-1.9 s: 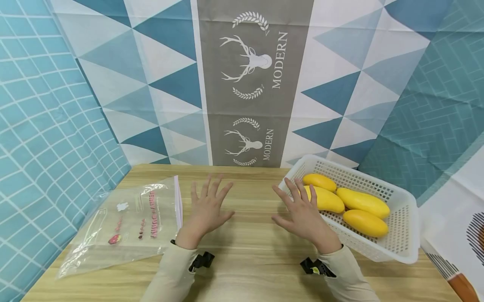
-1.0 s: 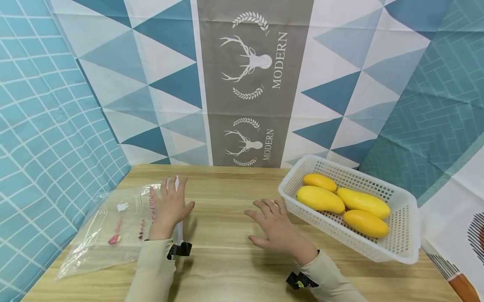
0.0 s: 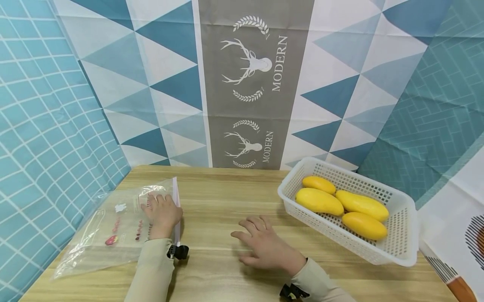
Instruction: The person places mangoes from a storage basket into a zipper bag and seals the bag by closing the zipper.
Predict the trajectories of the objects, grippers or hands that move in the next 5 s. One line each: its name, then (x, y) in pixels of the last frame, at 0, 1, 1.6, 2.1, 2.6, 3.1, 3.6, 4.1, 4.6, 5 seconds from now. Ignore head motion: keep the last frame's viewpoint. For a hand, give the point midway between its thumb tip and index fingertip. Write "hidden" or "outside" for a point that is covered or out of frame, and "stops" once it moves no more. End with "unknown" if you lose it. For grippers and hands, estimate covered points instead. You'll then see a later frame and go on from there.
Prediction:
clear plastic zipper bag: (123, 226) (161, 214) (197, 214) (213, 216) (218, 218) (218, 218) (221, 218) (226, 218) (230, 215) (230, 211)
left hand: (165, 206) (188, 195) (218, 204) (227, 208) (228, 207) (238, 213) (234, 212) (225, 213) (223, 209) (215, 207)
right hand: (231, 249) (244, 228) (242, 232) (242, 234) (246, 231) (246, 231) (247, 230) (251, 225) (258, 219) (262, 217)

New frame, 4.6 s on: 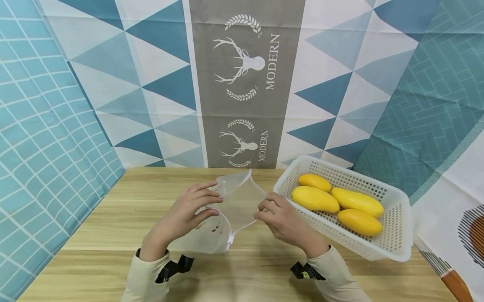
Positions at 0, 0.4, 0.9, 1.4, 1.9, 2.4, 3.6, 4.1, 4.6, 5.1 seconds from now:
clear plastic zipper bag: (223, 216) (223, 212) (223, 214) (231, 214) (245, 211) (249, 213) (247, 214) stops
left hand: (217, 209) (209, 208) (201, 205) (205, 203) (214, 201) (223, 201) stops
right hand: (253, 219) (256, 217) (263, 213) (274, 210) (288, 204) (283, 205) (280, 205) (296, 196) (310, 183) (319, 168)

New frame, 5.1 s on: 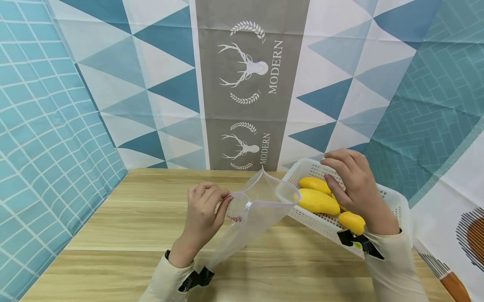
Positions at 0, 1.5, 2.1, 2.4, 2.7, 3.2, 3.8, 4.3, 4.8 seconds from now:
right hand: (322, 169) (316, 182) (314, 191) (313, 195) (312, 200) (313, 201) (313, 201) (312, 199) (313, 195)

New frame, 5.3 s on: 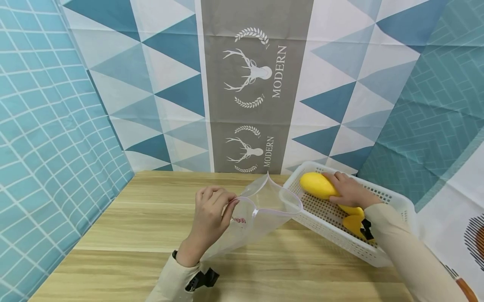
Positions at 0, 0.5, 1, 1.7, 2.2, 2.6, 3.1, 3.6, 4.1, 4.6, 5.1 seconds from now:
large yellow mango: (323, 187) (328, 176) (330, 172) (327, 169) (317, 174) (306, 182) (297, 194) (288, 203) (276, 211) (266, 219) (263, 223)
right hand: (324, 187) (331, 179) (335, 175) (334, 171) (325, 175) (313, 184) (304, 197) (295, 209) (280, 218) (266, 229) (259, 232)

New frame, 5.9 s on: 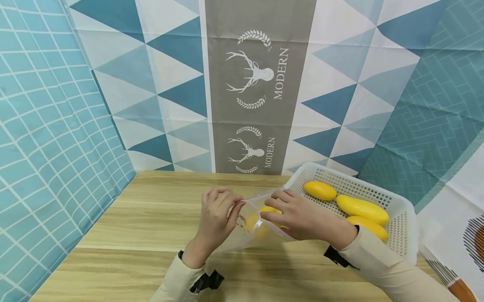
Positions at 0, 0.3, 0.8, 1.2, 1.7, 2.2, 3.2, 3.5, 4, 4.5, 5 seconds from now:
right hand: (264, 225) (265, 224) (266, 224) (270, 223) (273, 220) (280, 211) (305, 193) (311, 190) (323, 189) (334, 196) (338, 205)

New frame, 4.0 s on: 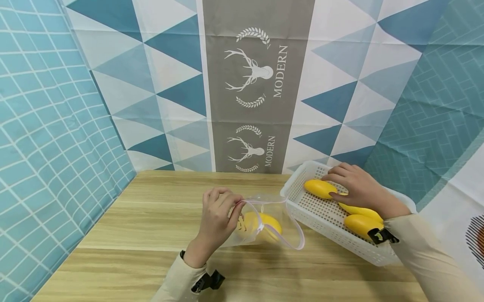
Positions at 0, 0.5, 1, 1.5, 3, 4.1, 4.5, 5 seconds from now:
orange-yellow oval mango: (366, 228) (366, 228) (366, 228) (366, 228) (364, 230) (363, 230) (360, 224) (357, 215)
right hand: (323, 188) (334, 195) (339, 204) (342, 211) (349, 232) (351, 233) (347, 226) (341, 216)

